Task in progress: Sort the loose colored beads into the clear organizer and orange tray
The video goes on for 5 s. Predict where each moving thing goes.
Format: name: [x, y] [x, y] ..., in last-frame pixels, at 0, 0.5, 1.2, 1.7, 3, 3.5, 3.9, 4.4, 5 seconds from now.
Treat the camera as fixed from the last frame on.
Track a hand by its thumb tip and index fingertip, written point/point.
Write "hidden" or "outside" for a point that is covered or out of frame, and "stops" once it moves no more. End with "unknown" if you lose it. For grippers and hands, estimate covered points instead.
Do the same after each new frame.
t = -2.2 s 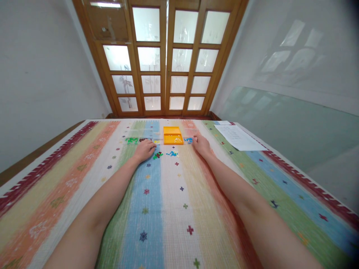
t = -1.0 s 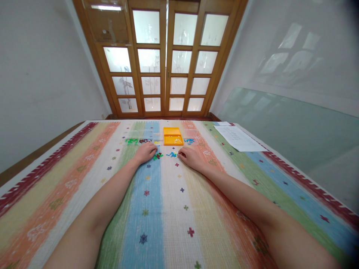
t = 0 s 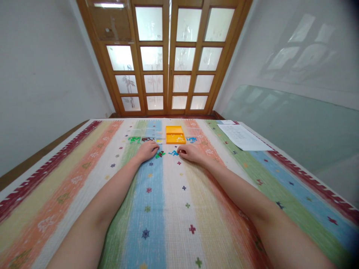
small white bead: [178, 152] [179, 152] [181, 151] [181, 136] hidden hidden hidden hidden hidden
small green bead: hidden hidden hidden hidden hidden [159, 153] [155, 144] [136, 136] hidden
left hand: [158, 149]/[160, 150] [158, 149]/[160, 150] [158, 149]/[160, 150] [158, 149]/[160, 150] [159, 150]/[160, 152] [160, 153]/[161, 154] [155, 146]/[156, 145] [136, 136]/[136, 134] [158, 151]/[159, 146]
right hand: [182, 153]/[178, 153] [183, 153]/[180, 152] [184, 152]/[182, 153] [183, 137]/[181, 136] [176, 149]/[174, 149] stops

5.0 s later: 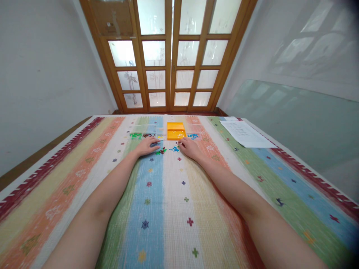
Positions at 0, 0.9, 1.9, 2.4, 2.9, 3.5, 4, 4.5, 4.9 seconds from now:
small green bead: hidden hidden [156, 147] [149, 134] [137, 132] hidden hidden hidden hidden
small dark brown bead: hidden hidden hidden hidden hidden [160, 146] [160, 145] [153, 136] [147, 133]
left hand: [159, 147]/[160, 142] [168, 148]/[165, 146] [155, 148]/[157, 147] [149, 135]/[149, 135] [138, 134]/[138, 131] [160, 146]/[162, 147] [160, 146]/[161, 147] [154, 136]/[154, 136] [147, 134]/[147, 132]

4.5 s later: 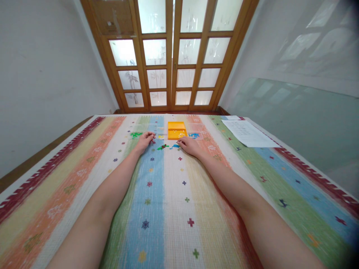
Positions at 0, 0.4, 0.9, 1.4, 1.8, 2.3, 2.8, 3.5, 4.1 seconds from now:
small green bead: hidden hidden hidden [159, 148] [155, 140] [141, 133] hidden hidden hidden
left hand: [155, 136]/[155, 136] [148, 134]/[148, 131] [154, 146]/[154, 146] [158, 150]/[159, 150] [155, 142]/[155, 142] [142, 133]/[142, 133] [147, 145]/[147, 144] [144, 147]/[143, 146] [140, 135]/[140, 137]

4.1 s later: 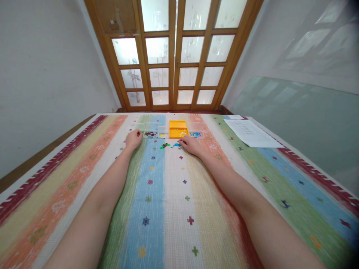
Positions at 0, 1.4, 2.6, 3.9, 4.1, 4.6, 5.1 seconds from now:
small green bead: hidden [161, 145] [138, 131] hidden hidden hidden hidden
small green bead: hidden hidden hidden [164, 144] [159, 137] [139, 132] hidden
left hand: [142, 134]/[141, 136] [161, 145]/[161, 146] [138, 131]/[138, 132] [163, 145]/[163, 146] [158, 140]/[159, 140] [139, 132]/[138, 131] [162, 145]/[165, 145]

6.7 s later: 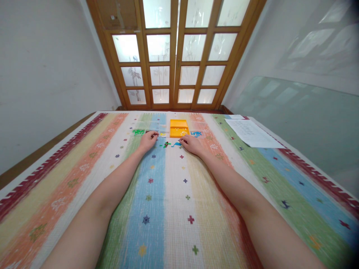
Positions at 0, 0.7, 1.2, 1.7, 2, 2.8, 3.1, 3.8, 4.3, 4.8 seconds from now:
small dark brown bead: hidden hidden hidden [167, 145] [166, 142] [148, 131] hidden hidden hidden hidden
left hand: [157, 137]/[159, 136] [168, 147]/[169, 147] [166, 147]/[168, 148] [165, 146]/[167, 147] [164, 143]/[166, 143] [148, 132]/[149, 130] [150, 133]/[152, 131] [167, 146]/[170, 146] [163, 145]/[165, 145] [163, 143]/[164, 144]

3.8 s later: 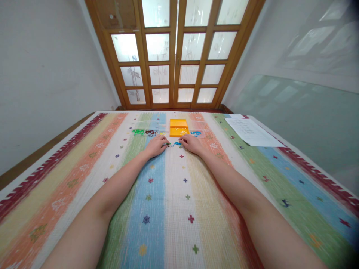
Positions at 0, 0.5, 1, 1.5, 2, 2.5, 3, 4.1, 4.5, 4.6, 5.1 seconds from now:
small green bead: hidden [164, 143] [163, 141] [161, 138] [139, 130] hidden hidden hidden hidden hidden hidden
small green bead: hidden hidden hidden hidden hidden hidden [161, 145] [153, 134] [147, 130] [146, 130] hidden
left hand: [167, 146]/[170, 146] [163, 144]/[165, 145] [162, 143]/[164, 143] [162, 140]/[162, 140] [140, 130]/[140, 129] [157, 142]/[159, 142] [161, 147]/[162, 146] [154, 136]/[153, 134] [148, 132]/[147, 130] [148, 131]/[147, 129] [144, 135]/[145, 135]

